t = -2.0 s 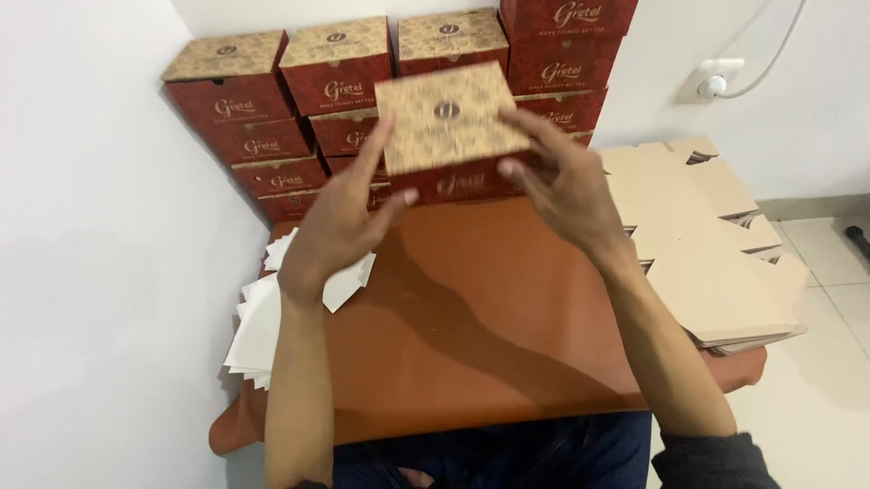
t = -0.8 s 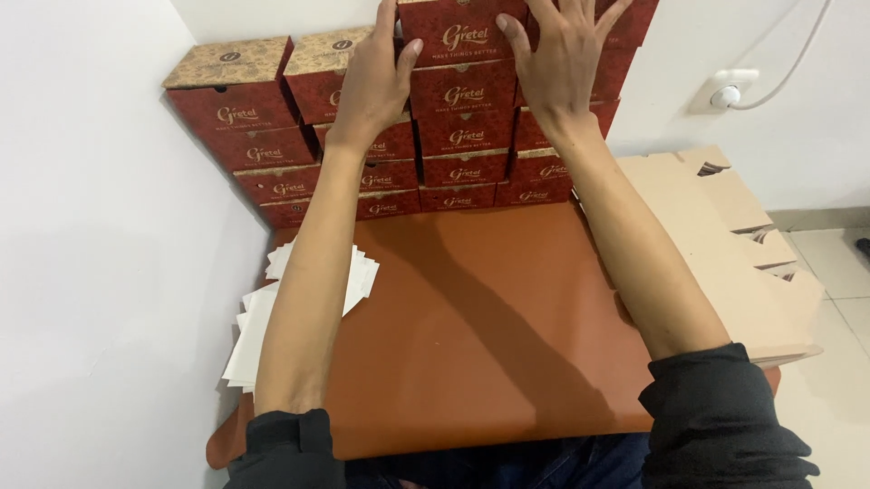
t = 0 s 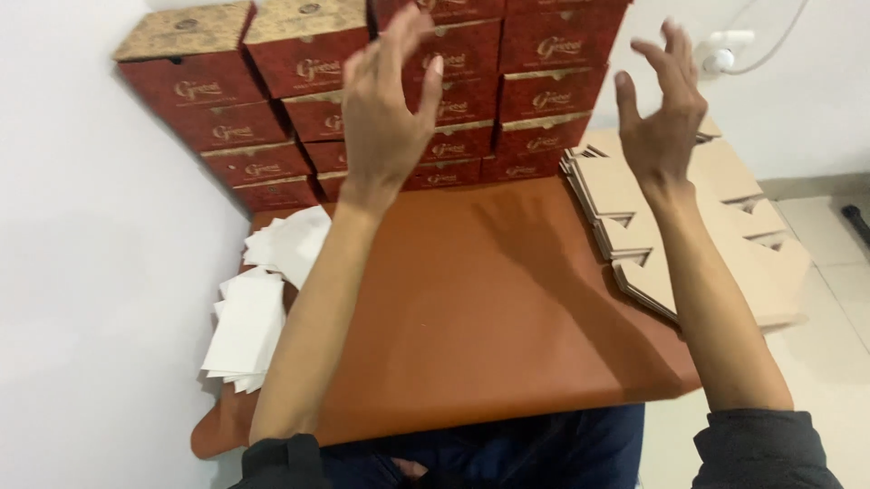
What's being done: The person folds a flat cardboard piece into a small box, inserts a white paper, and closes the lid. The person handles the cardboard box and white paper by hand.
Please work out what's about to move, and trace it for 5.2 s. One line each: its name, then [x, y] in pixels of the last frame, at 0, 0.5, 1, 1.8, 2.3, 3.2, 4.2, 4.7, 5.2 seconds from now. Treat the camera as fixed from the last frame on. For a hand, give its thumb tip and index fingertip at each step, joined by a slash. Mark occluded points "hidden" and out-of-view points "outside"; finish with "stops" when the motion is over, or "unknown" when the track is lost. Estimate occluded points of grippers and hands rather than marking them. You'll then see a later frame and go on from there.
die-cut cardboard box blank: [704, 217] [683, 223] [694, 226] [717, 217] [723, 267] [514, 340] [485, 297] [483, 296] [472, 298]
left hand: [442, 56]/[419, 10] [596, 208]/[579, 217] [622, 235]/[596, 218] [623, 230]/[598, 210] [618, 235]/[604, 234] [433, 324]/[447, 310] [449, 313]/[442, 276] [462, 329]/[458, 292] [460, 327]/[457, 292]
right hand: [625, 72]/[632, 45] [727, 186]/[748, 186] [741, 210]/[758, 195] [812, 176]/[806, 165] [825, 265]/[821, 247] [603, 337]/[596, 316] [561, 288]/[573, 259] [549, 374]/[590, 330] [504, 383]/[514, 330]

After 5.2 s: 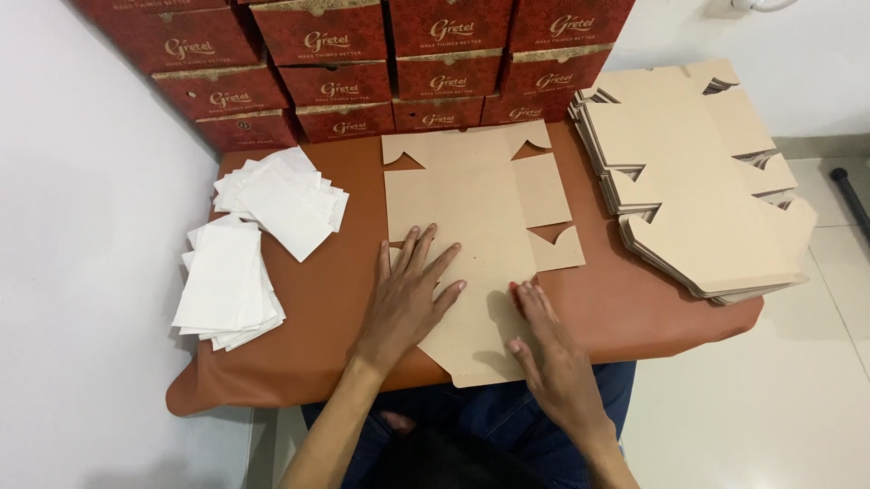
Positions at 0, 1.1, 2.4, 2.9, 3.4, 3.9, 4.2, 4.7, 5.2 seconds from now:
left hand: [462, 283]/[458, 245] [415, 321]/[391, 301] [484, 336]/[477, 291] [437, 331]/[434, 303] [482, 407]/[463, 348] [478, 362]/[462, 349] [480, 360]/[480, 360] [478, 356]/[476, 347] [423, 291]/[400, 250]
right hand: [509, 341]/[521, 287] [519, 306]/[518, 303] [525, 319]/[533, 286] [574, 314]/[567, 302] [528, 403]/[525, 334] [511, 350]/[527, 333] [508, 352]/[528, 332] [517, 351]/[525, 322] [546, 261]/[565, 231]

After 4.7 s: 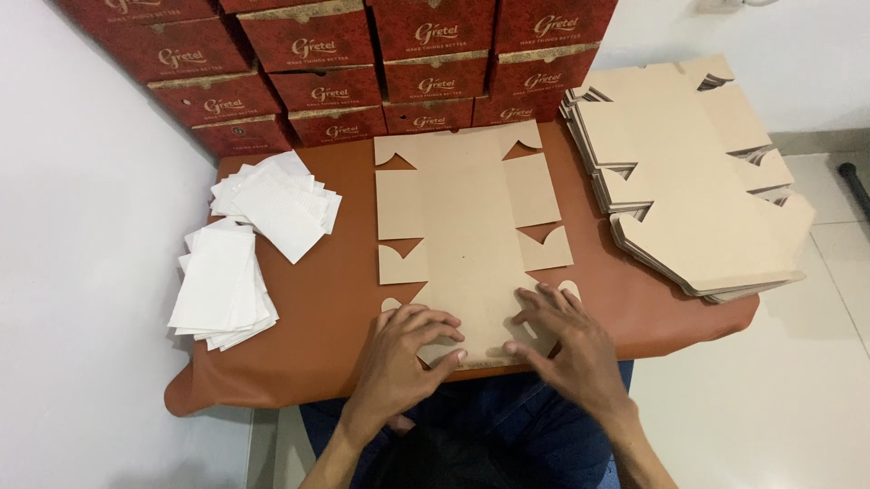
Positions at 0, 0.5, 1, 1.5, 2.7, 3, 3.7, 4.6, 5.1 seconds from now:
die-cut cardboard box blank: [472, 249] [467, 246] [465, 246] [467, 246] [470, 247] [470, 249] [470, 250] [476, 231] [472, 226]
left hand: [464, 352]/[463, 343] [410, 288]/[388, 249] [409, 294]/[384, 248] [428, 286]/[388, 234] [437, 275]/[434, 215] [403, 281]/[401, 266] [383, 344]/[419, 320] [393, 229]/[407, 203] [399, 197]/[406, 181]
right hand: [504, 348]/[513, 318] [533, 258]/[552, 228] [491, 273]/[483, 244] [485, 275]/[482, 250] [503, 272]/[500, 237] [541, 274]/[546, 253] [540, 363]/[527, 297] [554, 212]/[542, 182] [527, 175]/[524, 157]

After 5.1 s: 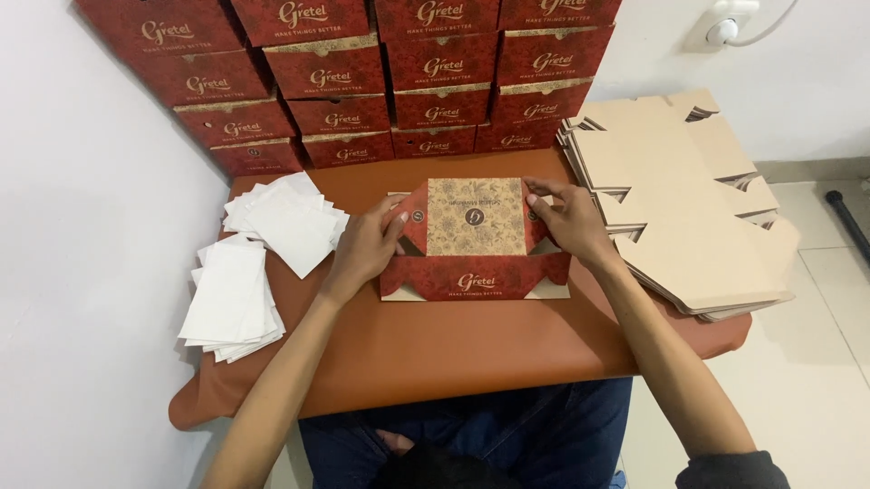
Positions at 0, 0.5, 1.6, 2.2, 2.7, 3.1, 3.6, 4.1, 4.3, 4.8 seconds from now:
die-cut cardboard box blank: [474, 244] [474, 244] [471, 237] [473, 238] [472, 238] [475, 240] [476, 237] [475, 234] [473, 233] [463, 227]
left hand: [406, 217]/[412, 202] [405, 218]/[408, 203] [454, 258]/[448, 237] [465, 289]/[451, 233] [456, 295]/[451, 226] [442, 262]/[415, 205] [438, 254]/[414, 199] [432, 243]/[419, 213] [429, 246]/[425, 212] [420, 234]/[428, 218]
right hand: [527, 197]/[524, 180] [506, 195]/[511, 171] [475, 263]/[470, 237] [475, 290]/[480, 239] [485, 290]/[480, 239] [537, 205]/[528, 192] [512, 245]/[520, 179] [520, 225]/[528, 214] [518, 229]/[523, 217] [517, 231]/[503, 218]

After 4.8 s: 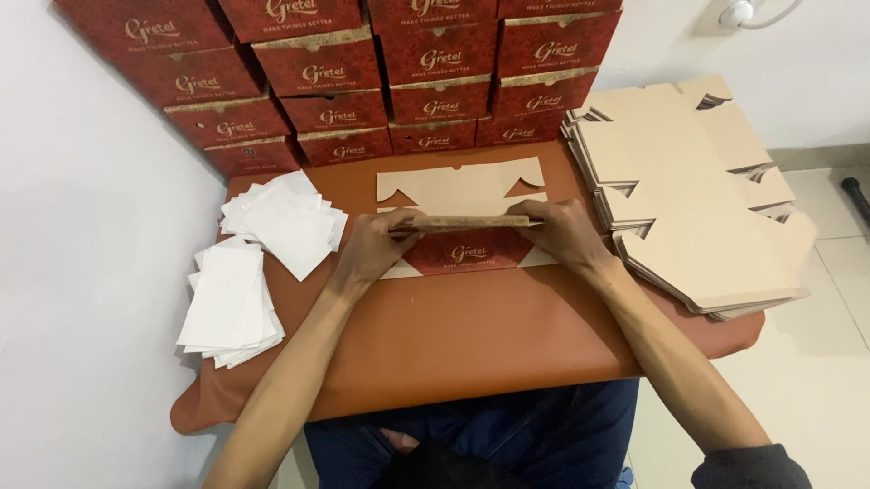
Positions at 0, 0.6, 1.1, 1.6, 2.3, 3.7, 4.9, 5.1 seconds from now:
die-cut cardboard box blank: [465, 225] [464, 229] [465, 237] [464, 235] [479, 272] [466, 238] stops
left hand: [421, 233]/[429, 217] [386, 270]/[428, 249] [427, 277]/[445, 243] [459, 277]/[463, 244] [435, 290]/[442, 277] [461, 297]/[464, 228] [396, 271]/[381, 258] [402, 299]/[378, 277]
right hand: [521, 229]/[507, 215] [534, 252]/[494, 244] [486, 255]/[480, 240] [488, 228]/[474, 223] [484, 231]/[482, 213] [558, 281]/[561, 276] [491, 303]/[487, 289] [493, 300]/[490, 288]

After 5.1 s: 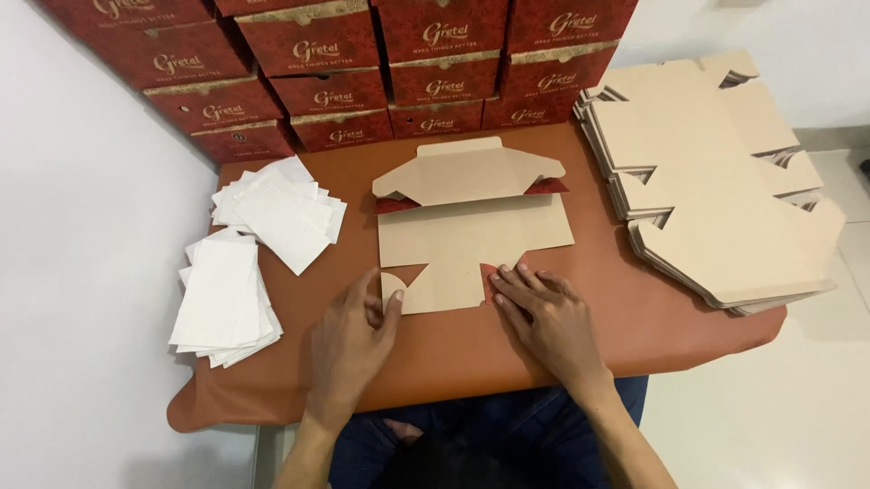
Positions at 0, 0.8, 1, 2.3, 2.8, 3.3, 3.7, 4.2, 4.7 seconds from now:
die-cut cardboard box blank: [472, 228] [476, 219] [477, 220] [466, 213] [465, 208] [467, 206] [466, 203] [471, 228] [475, 242]
left hand: [401, 296]/[376, 271] [495, 328]/[471, 283] [471, 310]/[456, 256] [444, 272]/[441, 259] [448, 251]/[463, 223] [473, 296]/[472, 239] [462, 271]/[461, 223] [453, 319]/[467, 313] [485, 389]/[476, 339]
right hand: [498, 295]/[494, 282] [490, 310]/[497, 271] [503, 306]/[517, 249] [507, 259]/[518, 251] [489, 238]/[480, 214] [474, 257]/[477, 214] [477, 257]/[482, 217] [508, 269]/[509, 260] [513, 233]/[507, 183]

